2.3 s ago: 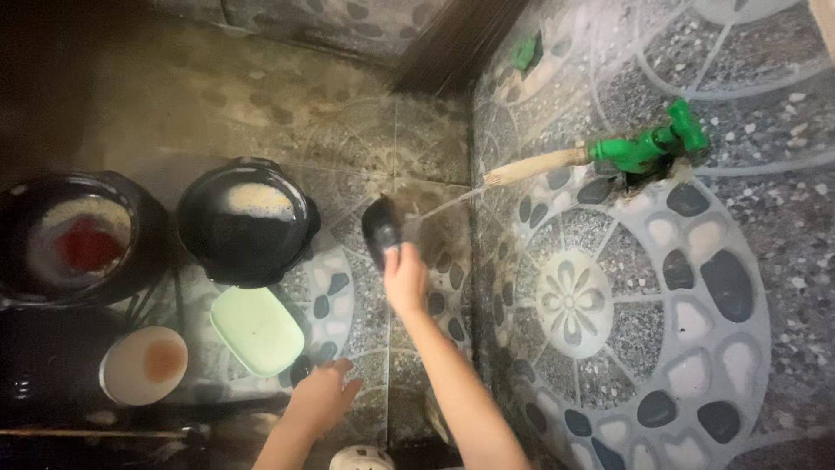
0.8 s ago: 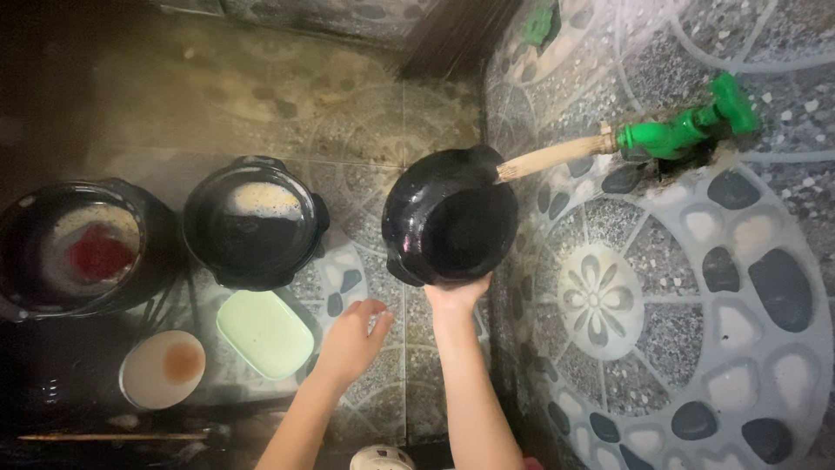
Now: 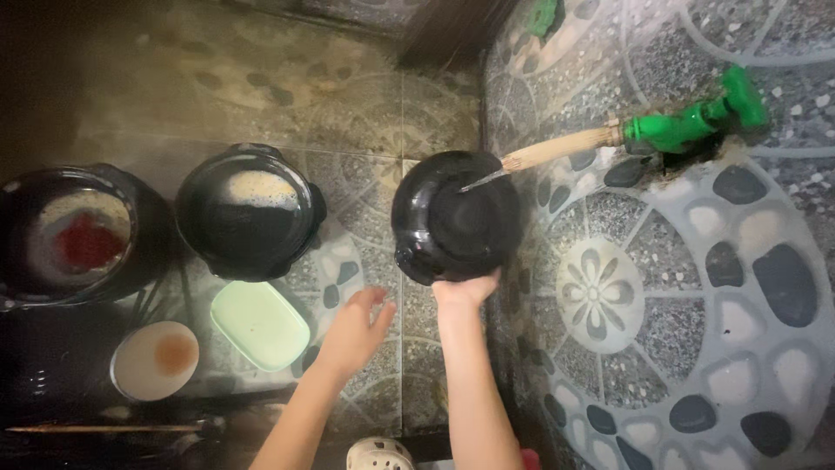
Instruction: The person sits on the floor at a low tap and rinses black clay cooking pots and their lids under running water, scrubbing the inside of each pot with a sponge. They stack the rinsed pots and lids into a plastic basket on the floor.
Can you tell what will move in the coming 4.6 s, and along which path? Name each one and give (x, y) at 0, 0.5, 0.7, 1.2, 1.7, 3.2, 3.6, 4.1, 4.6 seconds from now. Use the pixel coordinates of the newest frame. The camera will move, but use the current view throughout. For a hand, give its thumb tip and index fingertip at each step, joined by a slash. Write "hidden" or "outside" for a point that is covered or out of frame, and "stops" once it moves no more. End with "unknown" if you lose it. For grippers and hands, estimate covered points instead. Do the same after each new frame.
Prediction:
black clay pot: (457, 218) (435, 196) (439, 216) (403, 210) (410, 213) (452, 177) (423, 207) (417, 264) (184, 331)
left hand: (392, 306)/(382, 295) (403, 263)/(392, 248) (429, 241)/(383, 222) (377, 251)/(345, 208) (372, 227)/(354, 200) (426, 258)/(404, 232) (418, 253)/(382, 220) (377, 319)/(380, 311) (222, 374)/(207, 364)
right hand: (499, 255)/(480, 224) (416, 238)/(437, 240) (411, 267)/(425, 258) (414, 274)/(414, 255) (391, 254)/(395, 219) (483, 214)/(465, 198) (461, 245)/(442, 236) (435, 273)/(459, 240) (263, 351)/(231, 310)

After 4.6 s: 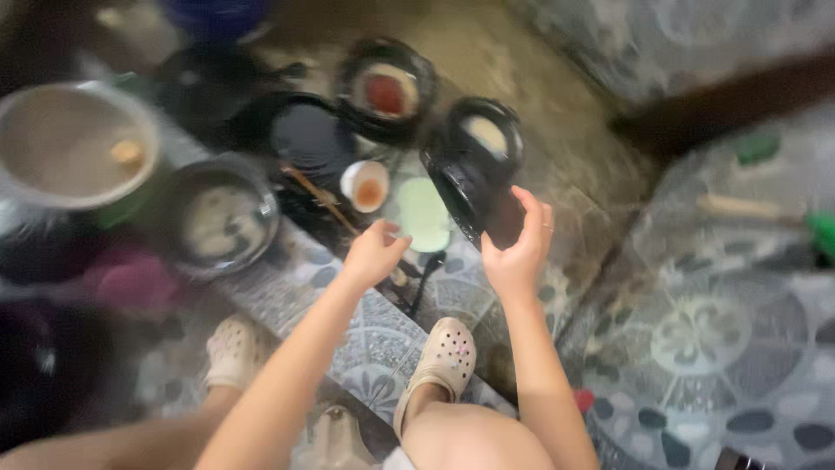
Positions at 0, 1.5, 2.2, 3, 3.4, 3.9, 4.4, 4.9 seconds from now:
black clay pot: (470, 187) outside outside outside outside outside outside outside
left hand: (407, 240)/(393, 231) outside outside outside outside outside outside outside
right hand: (487, 231)/(515, 190) outside outside outside outside outside outside outside

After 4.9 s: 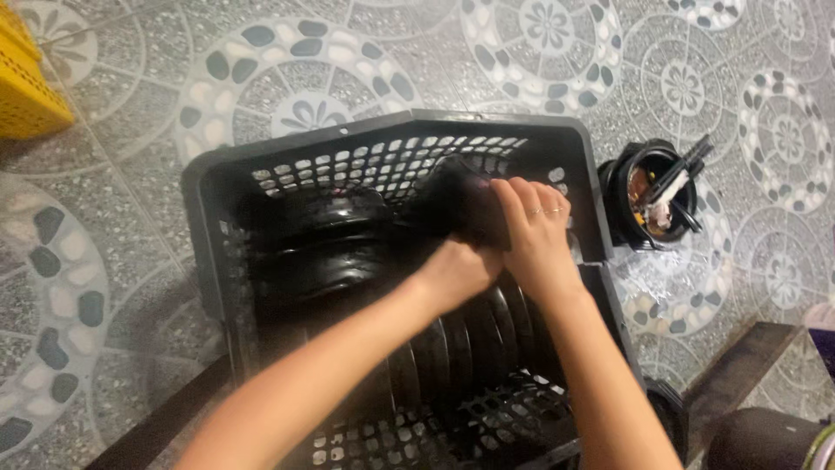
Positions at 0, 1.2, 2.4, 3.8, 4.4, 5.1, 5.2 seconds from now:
black clay pot: (463, 202) (483, 204) (609, 287) (630, 339) (624, 333) (615, 333) (613, 335)
left hand: (495, 254)/(502, 245) (453, 275)/(434, 218) (419, 241)/(425, 227) (467, 234)/(472, 228) (469, 235)/(473, 234) (460, 201)/(443, 156) (461, 202)/(443, 162)
right hand: (507, 229)/(494, 179) (515, 212)/(510, 175) (677, 328)/(718, 302) (631, 391)/(621, 370) stops

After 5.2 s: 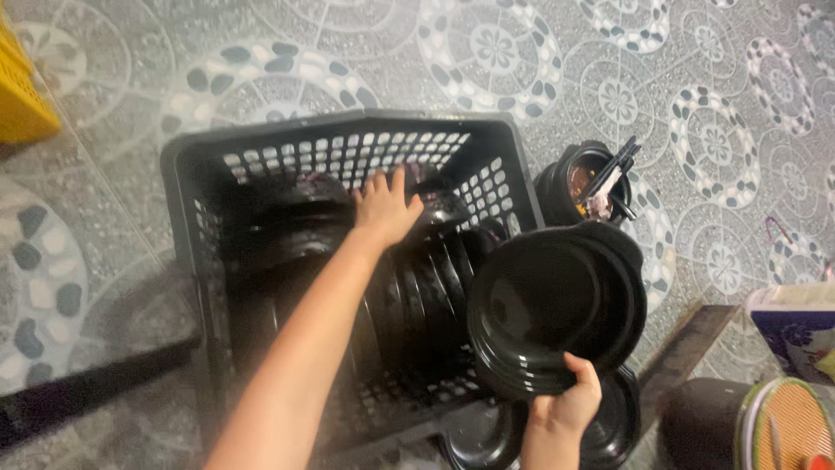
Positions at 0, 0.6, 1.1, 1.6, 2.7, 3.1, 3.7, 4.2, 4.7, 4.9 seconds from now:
black clay pot: (556, 309) (524, 194) (423, 183) (416, 188) (413, 196) (417, 198) (417, 201) (426, 200) (446, 198) (454, 197)
left hand: (418, 198)/(400, 163) (421, 212)/(411, 180) (421, 217)/(425, 187) (433, 230)/(418, 211) (448, 265)/(417, 228) (448, 273)/(419, 228) (438, 264)/(415, 230) (404, 242)/(417, 170) (408, 240)/(381, 164) (413, 227)/(386, 169)
right hand: (570, 355)/(562, 341) (567, 227)/(594, 194) (432, 195)/(422, 171) (420, 200)/(400, 166) (442, 207)/(411, 171) (453, 216)/(419, 174) (453, 219)/(418, 174) (439, 216)/(423, 181) (458, 214)/(451, 182) (467, 207)/(459, 171)

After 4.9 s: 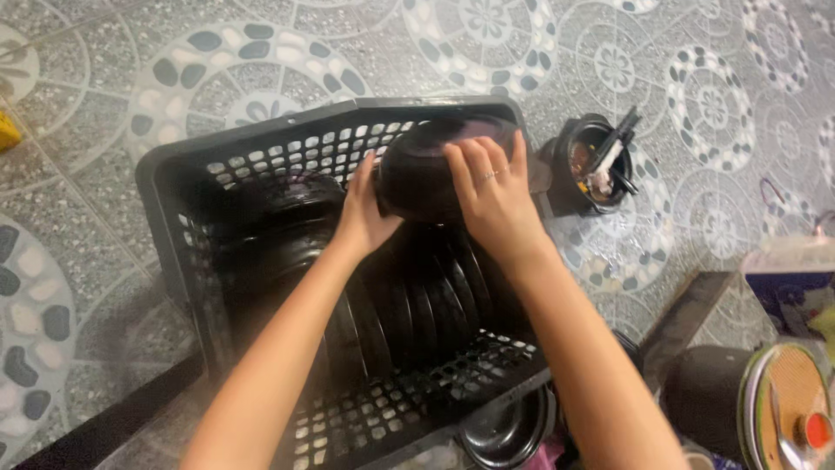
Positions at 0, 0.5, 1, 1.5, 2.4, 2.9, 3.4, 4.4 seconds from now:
black clay pot: (447, 172) (609, 262) (433, 294) (339, 309) (340, 351) stops
black clay pot: hidden (416, 186) (416, 186) (416, 186) (410, 190) (399, 197) (424, 199) (428, 209)
left hand: (405, 207)/(373, 146) (443, 262)/(423, 219) (342, 291)/(327, 251) (262, 316)/(244, 279) (354, 233)/(341, 209) (367, 213)/(370, 205) (415, 190)/(414, 178) (431, 221)/(430, 208)
right hand: (463, 183)/(453, 145) (695, 294)/(705, 249) (477, 320)/(483, 306) (383, 346)/(380, 331) (440, 210)/(440, 176) (427, 179)/(430, 164) (465, 206)/(454, 165) (454, 227)/(438, 179)

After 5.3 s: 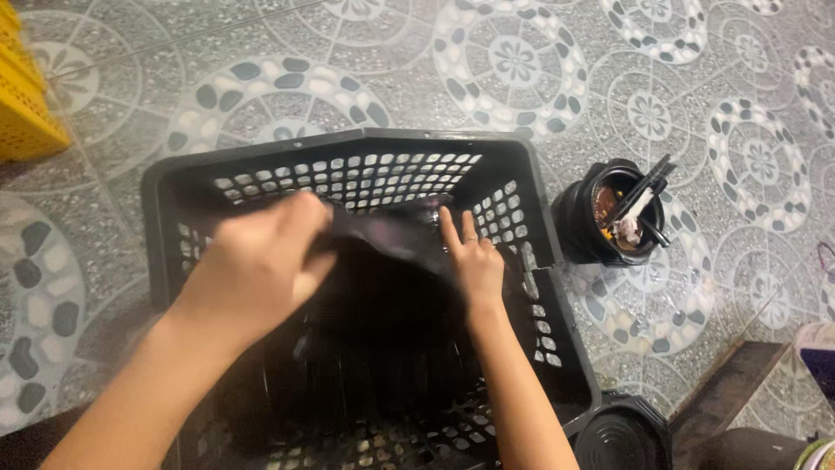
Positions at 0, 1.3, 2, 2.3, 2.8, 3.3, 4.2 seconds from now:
black clay pot: (378, 285) (457, 204) (441, 216) (437, 220) (434, 220) (418, 212) (420, 222)
left hand: (334, 258)/(330, 215) (489, 219)/(470, 226) (496, 240)/(514, 213) (493, 237)/(510, 211) (467, 241)/(490, 217) (447, 215)/(469, 187) (469, 243)/(482, 210)
right hand: (475, 246)/(447, 205) (451, 254)/(455, 245) (445, 251)/(454, 231) (444, 250)/(452, 227) (451, 252)/(459, 243) (453, 260)/(456, 244) (456, 259)/(465, 254)

